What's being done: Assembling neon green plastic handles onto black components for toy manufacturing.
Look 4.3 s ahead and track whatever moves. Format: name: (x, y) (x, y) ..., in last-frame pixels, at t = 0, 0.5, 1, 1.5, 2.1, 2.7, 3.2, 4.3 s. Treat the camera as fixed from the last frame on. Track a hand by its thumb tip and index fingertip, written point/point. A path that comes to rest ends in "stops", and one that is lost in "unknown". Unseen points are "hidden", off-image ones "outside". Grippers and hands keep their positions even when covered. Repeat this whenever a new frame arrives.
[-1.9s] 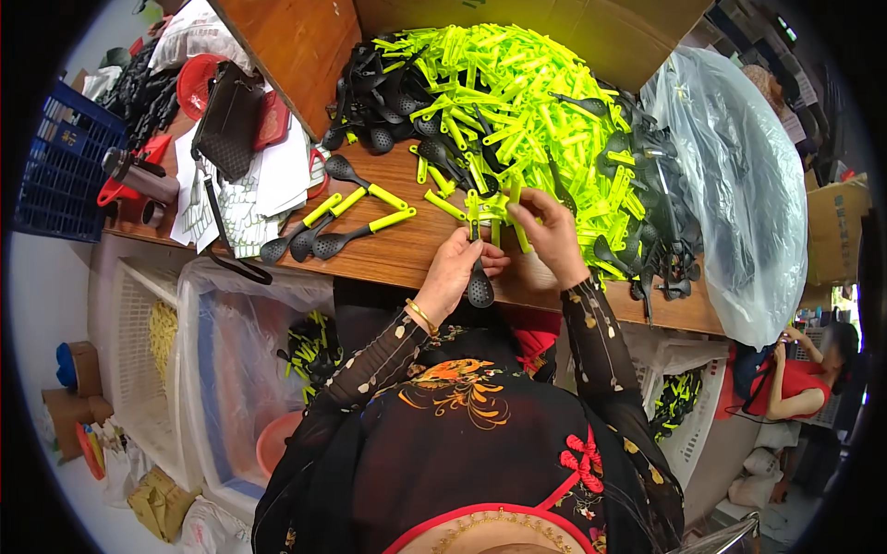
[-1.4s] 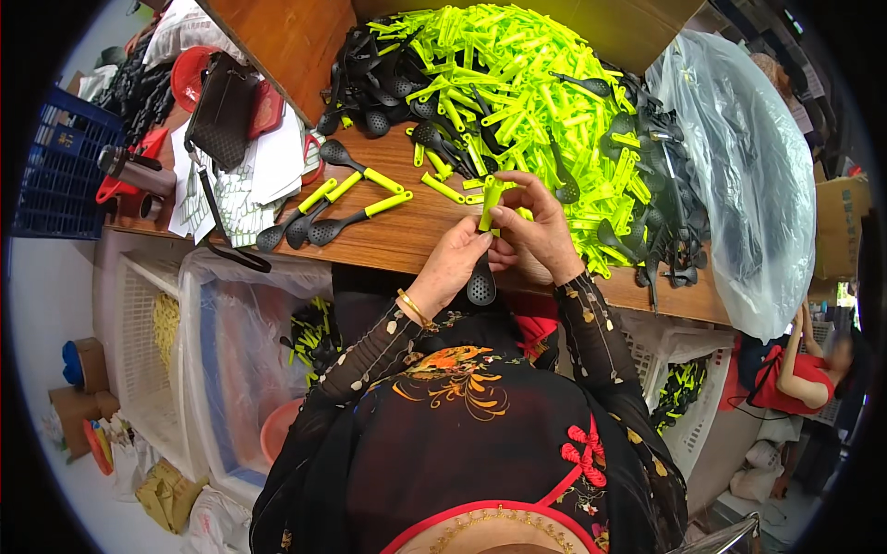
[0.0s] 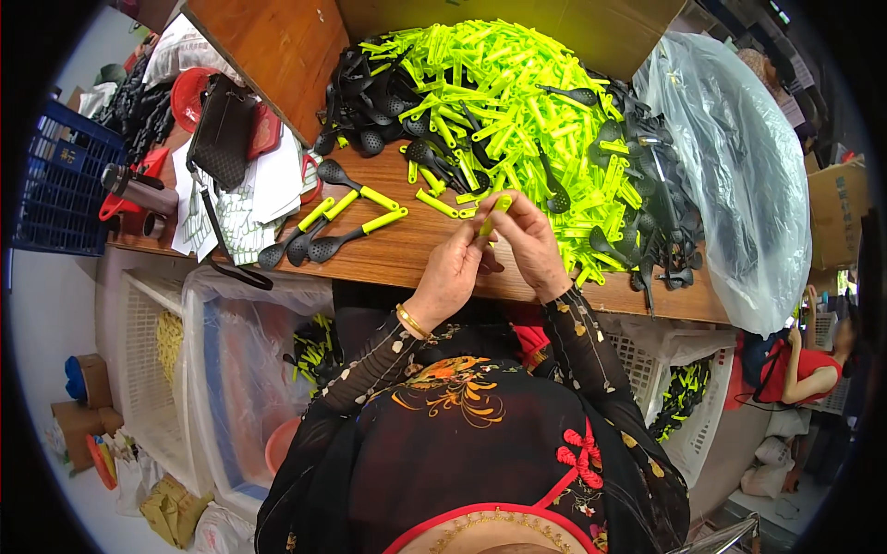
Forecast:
black slotted toy spoon: (480, 247) (453, 234) (314, 219) stops
neon green handle half: (493, 216) (467, 217) (330, 173) stops
black slotted toy spoon: (428, 159) (428, 159) (424, 154) (449, 169) (442, 251) (457, 267) (461, 236) (474, 233)
neon green handle half: hidden hidden hidden hidden (433, 155) (487, 180) (487, 204) (488, 209)
left hand: (482, 236)/(492, 225) (461, 239)/(467, 229) (395, 190)/(384, 166) (428, 203)/(463, 218) (440, 219)/(453, 214) (465, 230)/(482, 232) (473, 241)/(487, 243) (478, 239)/(476, 219)
right hand: (492, 214)/(484, 204) (488, 215)/(476, 205) (459, 186)/(456, 173) (480, 203)/(473, 194) (454, 171)/(456, 169) (489, 183)/(495, 152) (487, 210)/(475, 193) (500, 201)/(491, 203)

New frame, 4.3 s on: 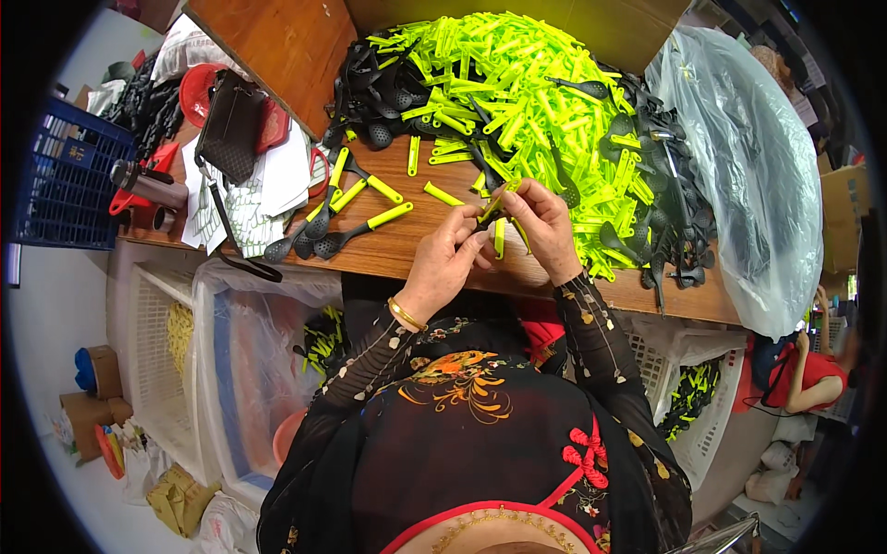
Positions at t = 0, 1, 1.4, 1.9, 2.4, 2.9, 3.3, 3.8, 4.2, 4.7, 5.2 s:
black slotted toy spoon: (480, 229) (487, 278) (469, 252) (467, 256) (549, 230) (533, 229) (500, 272) (518, 287) (546, 255) (490, 210) (494, 181)
neon green handle half: (495, 204) (513, 200) (475, 177) (513, 174) (550, 172) (560, 179) (537, 198) (541, 246) (571, 221) (488, 136) (500, 118)
left hand: (485, 235)/(483, 214) (505, 236)/(512, 224) (472, 202)/(484, 209) (466, 215)/(471, 200) (545, 188)/(543, 185) (554, 197)/(549, 183) (530, 230)/(519, 213) (527, 275)/(518, 268) (549, 248)/(549, 236) (494, 161)/(503, 167) (505, 135)/(516, 146)
right hand: (507, 196)/(498, 198) (506, 212)/(517, 172) (493, 172)/(498, 141) (424, 168)/(419, 165) (583, 165)/(590, 138) (575, 168)/(571, 167) (546, 204)/(541, 202) (543, 256)/(539, 253) (559, 234)/(555, 229) (508, 92)/(511, 58) (551, 65)/(554, 63)

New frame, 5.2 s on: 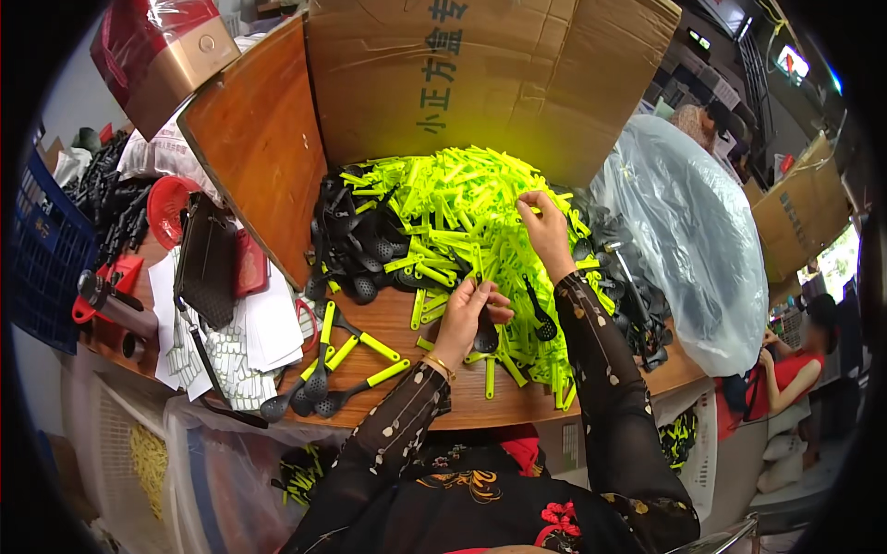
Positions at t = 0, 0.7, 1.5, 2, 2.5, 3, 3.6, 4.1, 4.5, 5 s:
neon green handle half: (478, 263) (459, 254) (463, 253) (471, 254) (468, 257) (453, 253) (456, 252) (463, 255) (475, 262) (485, 264)
neon green handle half: hidden hidden hidden hidden hidden (437, 207) (474, 233) (474, 252) (478, 259) (493, 259)
left hand: (485, 281)/(493, 288) (467, 277)/(477, 270) (471, 276)/(481, 272) (473, 284)/(478, 277) (472, 285)/(478, 282) (465, 277)/(470, 274) (465, 274)/(471, 272) (469, 277)/(475, 272) (478, 283)/(485, 277) (480, 284)/(489, 281)
right hand: (518, 203)/(520, 200) (534, 212)/(540, 185) (483, 241)/(475, 230) (488, 259)/(490, 263) (492, 241)/(489, 220) (448, 209)/(435, 198) (476, 236)/(476, 223) (475, 257)/(474, 255) (481, 262)/(476, 255) (495, 262)/(488, 250)

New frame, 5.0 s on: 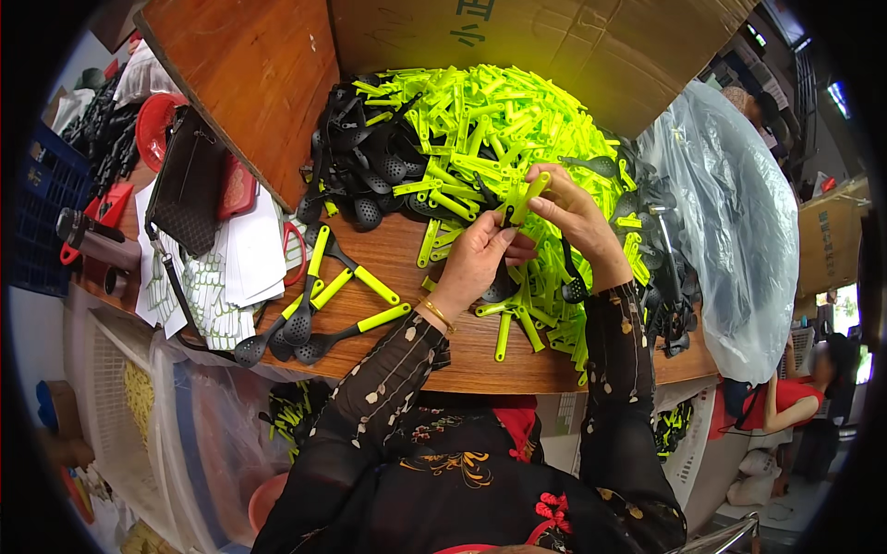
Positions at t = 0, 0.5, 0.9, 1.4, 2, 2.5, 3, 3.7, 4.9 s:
black slotted toy spoon: (500, 274) (501, 278) (500, 275) (500, 272) (505, 274) (475, 268) hidden hidden hidden
neon green handle half: (518, 202) (518, 208) (517, 205) (514, 209) (506, 231) (496, 247) hidden hidden hidden
neon green handle half: (529, 198) (520, 205) (519, 203) (515, 207) (506, 231) (496, 247) hidden hidden hidden
bunch of green-handled black spoons: (324, 319) (324, 319) (324, 319) (324, 319) (324, 319) (324, 319) (324, 300) (326, 310) (313, 229)
left hand: (509, 226)/(520, 224) (514, 235)/(524, 226) (515, 229)/(523, 228) (505, 229)/(512, 208) (503, 243)/(505, 221) (485, 262)/(489, 245) (365, 257)/(330, 226) (378, 320)/(350, 271) (302, 264)/(319, 232)
right hand: (532, 202)/(525, 186) (521, 214)/(516, 197) (520, 216)/(516, 197) (513, 209)/(506, 197) (521, 208)/(506, 210) (517, 232)/(493, 231) (455, 253)/(451, 247) (447, 255)/(444, 251) (440, 259)/(440, 254)

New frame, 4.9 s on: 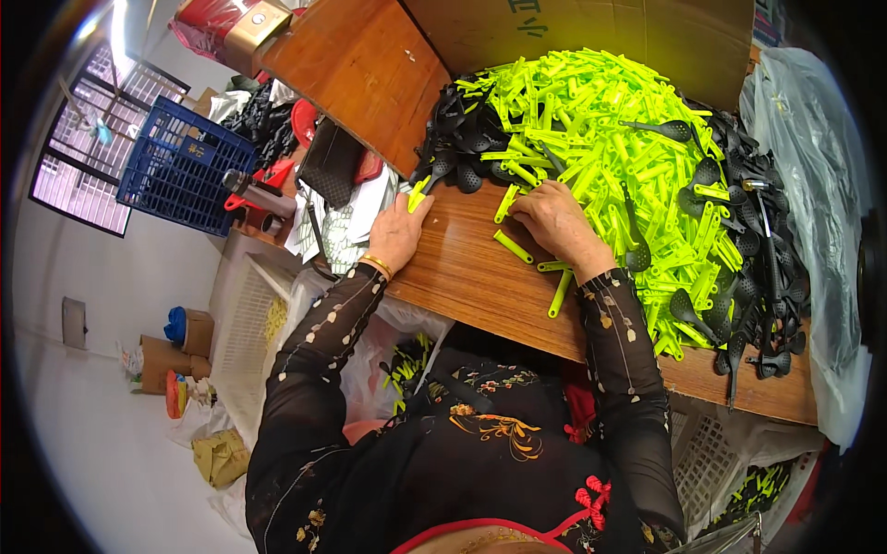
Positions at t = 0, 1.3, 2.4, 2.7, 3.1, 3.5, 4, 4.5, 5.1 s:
neon green handle half: hidden hidden (521, 201) (562, 167) (569, 168) (582, 161) (573, 163) (528, 199) hidden
left hand: (413, 219)/(429, 196) (428, 382)/(424, 380) (469, 161)/(479, 137) (478, 153)/(488, 144) (551, 167)/(552, 157) (524, 176)/(529, 155) (524, 174)/(530, 157) (507, 152)/(510, 130) (535, 199)/(540, 189)
right hand: (517, 219)/(518, 216) (525, 222)/(521, 216) (528, 206)/(521, 196) (563, 166)/(564, 144) (578, 163)/(577, 148) (584, 160)/(595, 137) (568, 170)/(565, 158) (540, 207)/(536, 186) (558, 187)/(555, 166)

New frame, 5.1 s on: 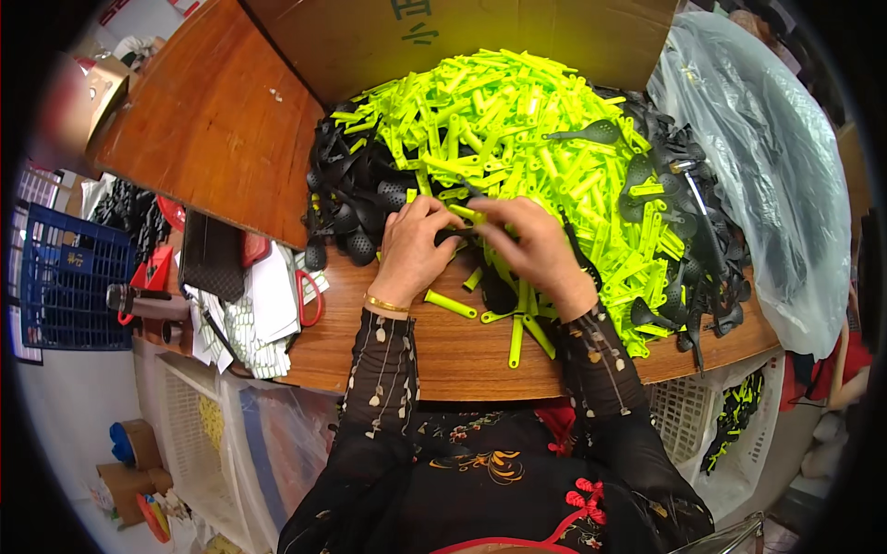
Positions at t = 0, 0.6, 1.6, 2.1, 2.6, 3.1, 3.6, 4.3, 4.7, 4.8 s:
black slotted toy spoon: (450, 234) (476, 211) (485, 231) (483, 234) (486, 242) (490, 241) (495, 255) (492, 262) stops
neon green handle half: hidden (545, 172) (522, 190) (527, 186) (515, 197) (520, 200) (509, 197) stops
left hand: (454, 240)/(457, 227) (475, 215)/(479, 196) (487, 220)/(494, 203) (488, 220)/(497, 205) (504, 234)/(503, 202) (500, 233)/(501, 208) (505, 238)/(506, 223) (494, 228)/(501, 206) (501, 236)/(506, 214) (511, 239)/(513, 221)
right hand: (485, 227)/(477, 204) (560, 188)/(552, 171) (529, 192)/(525, 185) (531, 191)/(524, 180) (523, 197)/(516, 184) (525, 206)/(517, 193) (521, 192)/(514, 215) (492, 217)/(488, 196) (505, 201)/(491, 189) (513, 194)/(493, 186)

